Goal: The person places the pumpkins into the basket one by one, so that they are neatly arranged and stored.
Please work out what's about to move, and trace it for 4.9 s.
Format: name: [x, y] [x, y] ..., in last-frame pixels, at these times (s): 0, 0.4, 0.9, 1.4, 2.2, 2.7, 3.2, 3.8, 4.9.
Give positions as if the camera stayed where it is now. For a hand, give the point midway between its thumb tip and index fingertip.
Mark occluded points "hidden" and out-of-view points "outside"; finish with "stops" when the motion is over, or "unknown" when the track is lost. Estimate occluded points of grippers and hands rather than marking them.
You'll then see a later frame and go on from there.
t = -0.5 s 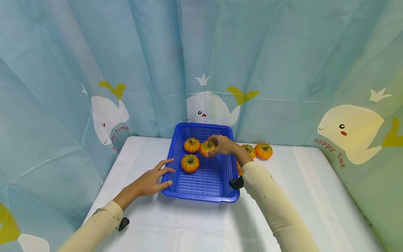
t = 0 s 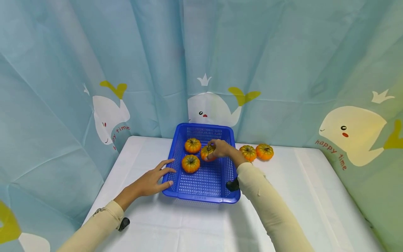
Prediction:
small orange pumpkin: [208, 153] [207, 155] [205, 156] [203, 158] [202, 159] [199, 158] [196, 158] [193, 157] [190, 159]
small orange pumpkin: [191, 164] [191, 164] [191, 164] [188, 165] [187, 167] [186, 171] [186, 172] [186, 174] [186, 176]
right hand: [214, 152] [214, 153] [212, 154] [209, 156] [209, 157] [206, 157] [204, 156] [201, 156] [199, 158]

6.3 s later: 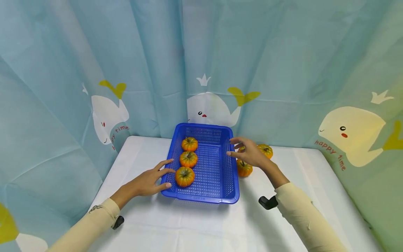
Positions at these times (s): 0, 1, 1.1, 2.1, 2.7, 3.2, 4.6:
small orange pumpkin: [244, 168] [244, 168] [244, 168] [244, 168] [247, 168] [251, 164] [250, 149]
right hand: [236, 148] [254, 165] [254, 165] [253, 168] [256, 168] [260, 165] [259, 149]

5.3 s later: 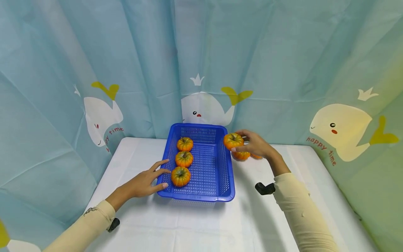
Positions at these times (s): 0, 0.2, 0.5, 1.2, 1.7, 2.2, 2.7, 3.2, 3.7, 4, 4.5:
small orange pumpkin: [234, 141] [230, 140] [225, 140] [216, 138] [210, 138] [207, 140] [204, 144] [203, 147] stops
right hand: [242, 142] [238, 141] [233, 140] [223, 137] [217, 136] [214, 139] [212, 143] [211, 145] stops

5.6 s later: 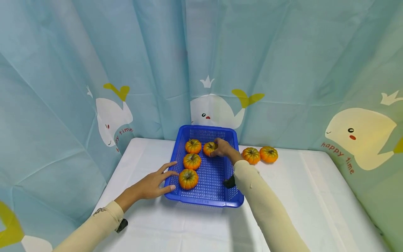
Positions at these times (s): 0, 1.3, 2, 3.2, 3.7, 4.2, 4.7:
right hand: [220, 148] [234, 139] [266, 146] [281, 155] stops

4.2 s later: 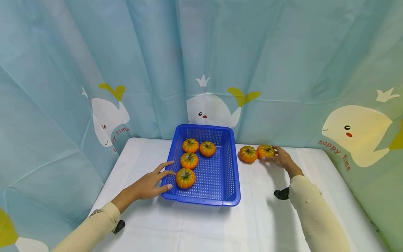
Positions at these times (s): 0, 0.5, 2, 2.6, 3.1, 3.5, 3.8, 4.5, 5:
small orange pumpkin: [266, 153] [266, 152] [269, 155] [270, 155] [268, 152] [262, 150] [258, 149] [247, 148] [238, 149]
right hand: [277, 153] [278, 154] [280, 155] [280, 156] [278, 153] [272, 150] [268, 148] [258, 148] [249, 148]

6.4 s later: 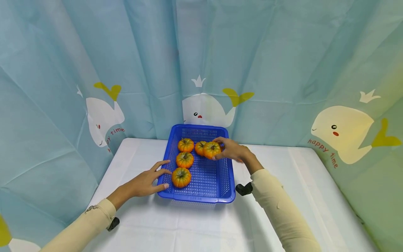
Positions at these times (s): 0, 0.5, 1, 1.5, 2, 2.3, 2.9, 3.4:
small orange pumpkin: [212, 150] [207, 154] [205, 157] [204, 162] stops
right hand: [220, 150] [216, 153] [214, 155] [212, 160] stops

